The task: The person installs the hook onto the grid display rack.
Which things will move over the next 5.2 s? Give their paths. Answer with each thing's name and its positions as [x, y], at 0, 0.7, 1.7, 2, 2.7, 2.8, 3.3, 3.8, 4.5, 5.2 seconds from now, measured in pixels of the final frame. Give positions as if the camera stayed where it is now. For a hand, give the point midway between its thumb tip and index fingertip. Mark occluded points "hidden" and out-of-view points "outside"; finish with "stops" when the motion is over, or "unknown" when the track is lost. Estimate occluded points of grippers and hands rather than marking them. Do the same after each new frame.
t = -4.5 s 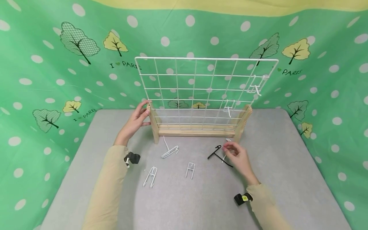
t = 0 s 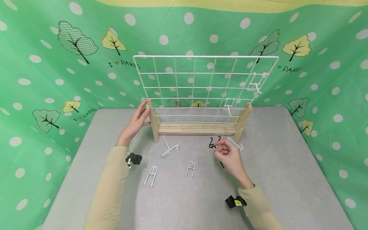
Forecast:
black wire hook: [214, 146] [209, 143] [213, 130] [213, 127] [214, 119] [214, 118] [214, 115] [214, 113] [215, 107] [217, 100]
right hand: [213, 150] [209, 149] [213, 136] [213, 133] [215, 125] [215, 124] [215, 121] [214, 119] [217, 113] [218, 104]

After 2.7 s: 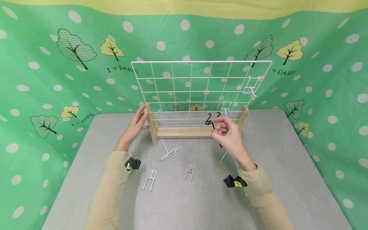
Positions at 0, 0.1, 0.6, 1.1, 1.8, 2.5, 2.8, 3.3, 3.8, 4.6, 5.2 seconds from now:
black wire hook: [211, 122] [211, 121] [211, 118] [210, 116] [212, 110] [213, 103] [215, 96] [215, 89] stops
right hand: [212, 128] [212, 126] [212, 124] [212, 122] [214, 116] [215, 107] [216, 99] [218, 92] [217, 91] [222, 94] [221, 114]

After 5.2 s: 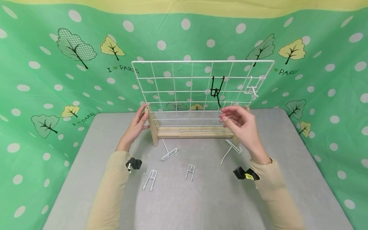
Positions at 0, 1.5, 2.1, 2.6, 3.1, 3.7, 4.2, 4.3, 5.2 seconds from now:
long white wire hook: [232, 148] [232, 148] [230, 147] [232, 147] [231, 147] [234, 144] [234, 141] [235, 141] [226, 140]
right hand: [222, 115] [226, 150] [229, 155] [234, 152] [230, 152] [233, 149] [235, 147] [235, 147] [230, 147]

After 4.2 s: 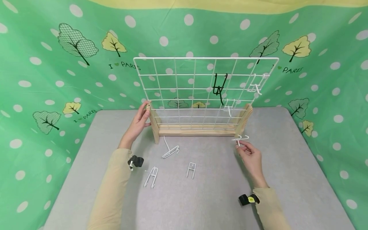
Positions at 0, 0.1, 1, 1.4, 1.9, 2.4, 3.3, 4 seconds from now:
long white wire hook: [239, 141] [240, 141] [234, 140] [229, 140] [220, 139] [217, 136] [213, 130] [208, 124]
right hand: [237, 145] [237, 146] [232, 146] [227, 146] [218, 144] [214, 141] [210, 135] [206, 129]

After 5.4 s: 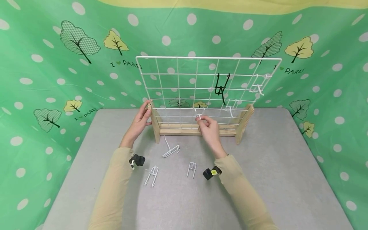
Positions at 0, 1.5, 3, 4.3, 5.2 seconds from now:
right hand: [194, 119] [195, 121] [204, 125] [191, 167] [189, 165]

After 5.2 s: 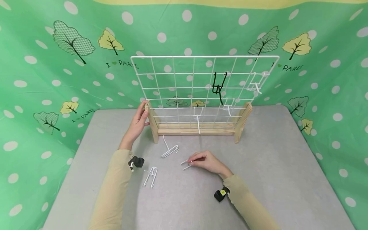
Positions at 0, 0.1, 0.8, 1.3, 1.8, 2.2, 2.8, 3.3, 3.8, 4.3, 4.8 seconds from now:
small white wire hook: [187, 164] [187, 162] [192, 156] [194, 153] [191, 150] [189, 147] [187, 143] [186, 134] [187, 126] [187, 119] [186, 113]
right hand: [188, 165] [188, 163] [190, 155] [192, 153] [189, 153] [188, 152] [186, 150] [186, 143] [187, 135] [187, 127] [185, 121]

